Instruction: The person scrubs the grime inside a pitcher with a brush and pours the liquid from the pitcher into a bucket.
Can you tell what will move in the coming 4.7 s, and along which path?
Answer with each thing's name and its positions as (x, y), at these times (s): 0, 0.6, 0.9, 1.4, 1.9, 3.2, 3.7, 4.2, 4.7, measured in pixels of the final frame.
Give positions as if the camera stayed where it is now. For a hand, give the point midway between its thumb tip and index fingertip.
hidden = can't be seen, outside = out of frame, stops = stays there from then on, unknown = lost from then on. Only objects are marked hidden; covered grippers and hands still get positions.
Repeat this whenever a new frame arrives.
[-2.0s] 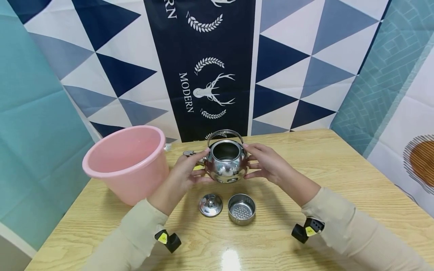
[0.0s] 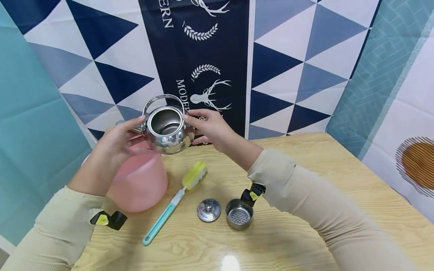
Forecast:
stainless steel teapot: (167, 129) (155, 122) (151, 118) (147, 112) (143, 107) (134, 102) (131, 100) (128, 99) (127, 99)
left hand: (152, 119) (140, 114) (135, 111) (132, 104) (124, 102) (114, 101) (114, 102) (112, 103) (111, 103)
right hand: (192, 114) (180, 112) (174, 109) (170, 103) (163, 100) (154, 102) (151, 101) (148, 102) (147, 103)

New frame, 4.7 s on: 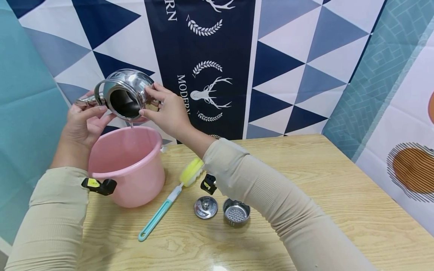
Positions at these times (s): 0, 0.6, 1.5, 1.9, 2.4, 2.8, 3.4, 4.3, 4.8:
stainless steel teapot: (129, 94) (127, 93) (126, 91) (125, 90) (125, 87) (124, 85) (122, 85) (119, 82) (118, 82)
left hand: (111, 97) (108, 97) (105, 94) (106, 94) (104, 91) (104, 90) (104, 91) stops

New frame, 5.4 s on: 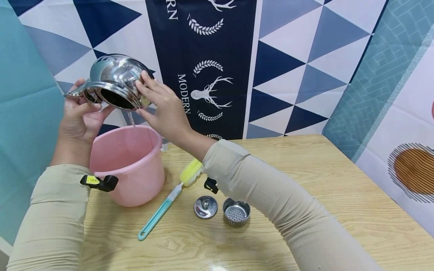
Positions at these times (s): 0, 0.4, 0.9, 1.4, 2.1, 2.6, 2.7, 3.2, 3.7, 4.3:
stainless steel teapot: (118, 81) (117, 80) (116, 79) (113, 78) (110, 80) (105, 83) (104, 84) (102, 86) (110, 88) (125, 93)
left hand: (101, 92) (101, 91) (100, 91) (99, 92) (96, 96) (93, 102) (92, 103) (90, 105) (96, 103) (105, 102)
right hand: (143, 96) (143, 96) (143, 95) (142, 96) (139, 99) (135, 102) (134, 103) (132, 104) (136, 104) (148, 102)

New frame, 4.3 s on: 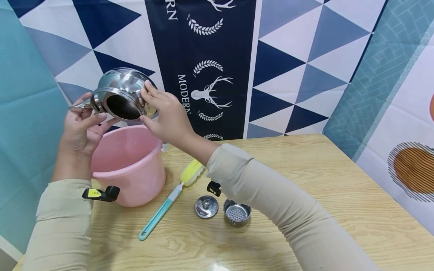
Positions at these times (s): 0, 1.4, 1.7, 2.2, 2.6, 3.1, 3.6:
stainless steel teapot: (125, 94) (169, 120) (186, 130) (208, 142) (219, 151) (229, 162) (232, 169)
left hand: (106, 103) (148, 115) (167, 122) (193, 134) (206, 140) (218, 152) (219, 159)
right hand: (148, 104) (196, 122) (213, 130) (236, 142) (246, 146) (254, 153) (255, 160)

